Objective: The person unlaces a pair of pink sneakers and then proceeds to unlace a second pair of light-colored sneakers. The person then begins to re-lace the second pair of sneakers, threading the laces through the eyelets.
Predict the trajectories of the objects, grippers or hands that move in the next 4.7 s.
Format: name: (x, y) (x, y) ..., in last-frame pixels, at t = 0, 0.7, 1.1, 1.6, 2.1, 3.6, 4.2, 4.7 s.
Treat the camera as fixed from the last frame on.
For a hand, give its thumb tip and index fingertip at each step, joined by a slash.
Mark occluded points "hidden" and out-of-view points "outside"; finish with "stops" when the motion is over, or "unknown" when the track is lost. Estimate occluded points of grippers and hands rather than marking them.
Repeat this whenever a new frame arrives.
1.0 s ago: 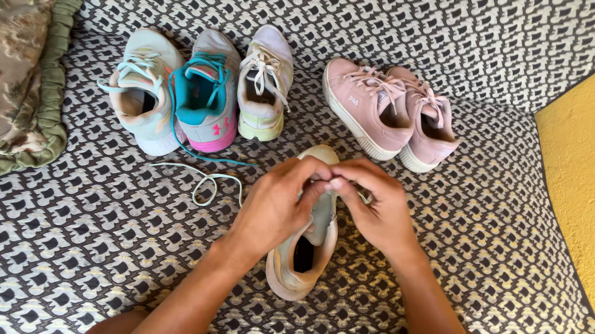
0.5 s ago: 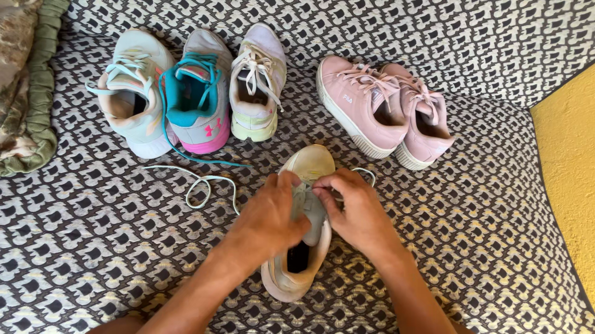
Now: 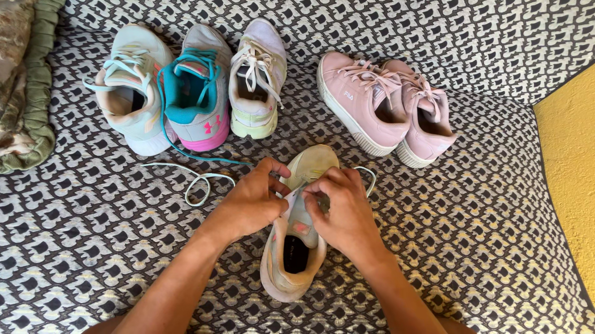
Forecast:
pale sneaker with pink stripes: (299, 225) (310, 222) (308, 221) (308, 220) stops
pale mint shoelace: (214, 179) (215, 179) (215, 179) (214, 179) (215, 179) (235, 184) (237, 183) (207, 186)
left hand: (284, 206)/(288, 174) (296, 206)/(299, 177) (297, 205)/(304, 181) (299, 210)/(302, 182) (296, 208)/(302, 183) (184, 157)/(188, 143) (200, 171)/(205, 166) (297, 201)/(295, 194)
right hand: (309, 199)/(310, 194) (313, 223)/(319, 192) (310, 201)/(315, 194) (313, 204)/(315, 195) (310, 202)/(310, 193) (332, 209)/(342, 164) (334, 205)/(350, 159) (332, 205)/(324, 182)

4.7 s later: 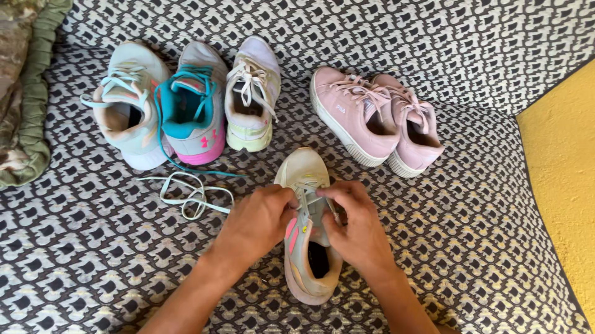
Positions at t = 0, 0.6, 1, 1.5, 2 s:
pale mint shoelace: (205, 197) (207, 198) (226, 185) (203, 192) (190, 208)
left hand: (294, 211)/(291, 204) (292, 204)/(288, 186) (296, 179)/(297, 155) (42, 101)/(77, 88) outside/(9, 108)
right hand: (328, 215)/(320, 193) (336, 205)/(336, 186) (331, 205)/(335, 186) (336, 206)/(339, 185) (335, 207)/(340, 196)

